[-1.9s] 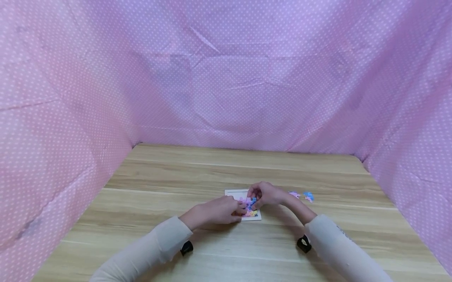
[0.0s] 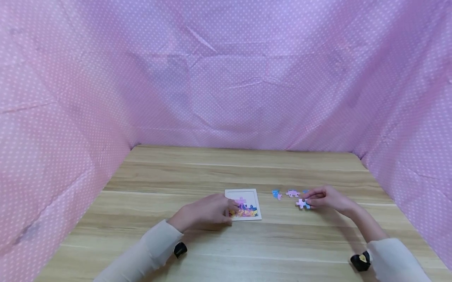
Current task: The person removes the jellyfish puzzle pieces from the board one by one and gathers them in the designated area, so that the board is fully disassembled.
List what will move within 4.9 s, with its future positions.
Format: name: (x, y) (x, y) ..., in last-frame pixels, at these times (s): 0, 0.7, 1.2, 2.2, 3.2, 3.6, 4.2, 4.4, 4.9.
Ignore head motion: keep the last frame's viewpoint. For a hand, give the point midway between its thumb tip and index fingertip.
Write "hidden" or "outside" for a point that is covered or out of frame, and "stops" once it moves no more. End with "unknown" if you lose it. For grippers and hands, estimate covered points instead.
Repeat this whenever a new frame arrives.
pink and dark blue puzzle piece: (304, 204) (312, 207) stops
right hand: (306, 202) (315, 206) (316, 207) (304, 196) (269, 190) (255, 193) (241, 199) (241, 201) (242, 204)

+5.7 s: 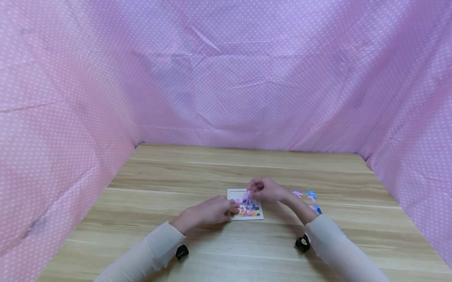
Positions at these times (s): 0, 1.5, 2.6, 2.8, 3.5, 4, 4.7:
purple and pink puzzle piece: (248, 199) (295, 202) (297, 206) stops
right hand: (247, 196) (297, 201) (297, 204) (299, 201) (283, 194) (266, 192) (242, 196)

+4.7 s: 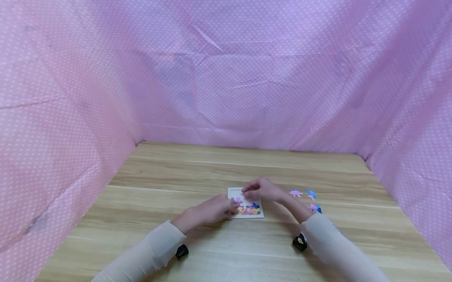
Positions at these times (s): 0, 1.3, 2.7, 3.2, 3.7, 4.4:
green and pink puzzle piece: (237, 201) (235, 201) (235, 200) (238, 194) (242, 195) (266, 195)
right hand: (242, 195) (234, 202) (234, 202) (237, 196) (240, 195) (266, 195)

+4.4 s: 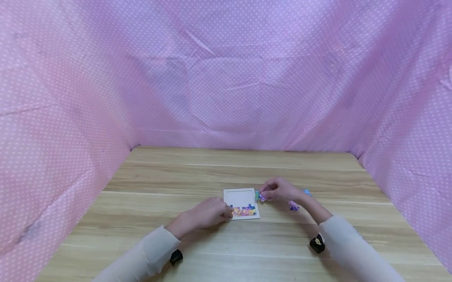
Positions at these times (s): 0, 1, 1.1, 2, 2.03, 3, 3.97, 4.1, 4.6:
green and pink puzzle piece: (261, 196) (277, 207) stops
left hand: (228, 224) (228, 223) (228, 223) (229, 223) (230, 222) (240, 220) stops
right hand: (261, 196) (279, 207) (279, 207) (270, 201) (269, 201) (252, 207) (251, 212) (251, 212) (256, 205)

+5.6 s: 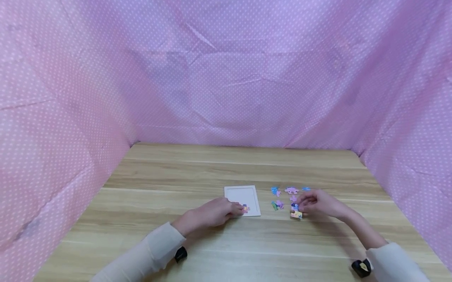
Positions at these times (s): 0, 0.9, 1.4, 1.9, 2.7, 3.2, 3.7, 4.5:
yellow and blue puzzle piece: (296, 212) (319, 220) stops
right hand: (299, 209) (322, 219) (323, 220) (308, 209) (278, 200) (259, 200) (245, 204) (242, 212)

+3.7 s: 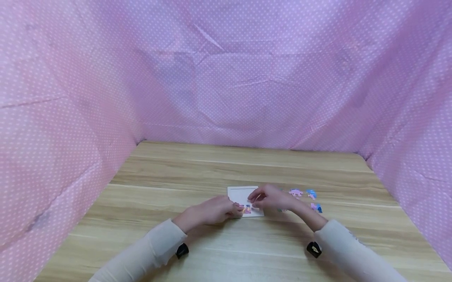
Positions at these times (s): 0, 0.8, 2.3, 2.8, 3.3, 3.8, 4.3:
orange and pink puzzle piece: (246, 210) (246, 210) (264, 211) (285, 219) (300, 222) (304, 221) (305, 220)
right hand: (250, 205) (246, 213) (266, 212) (288, 218) (303, 221) (306, 222) (306, 218)

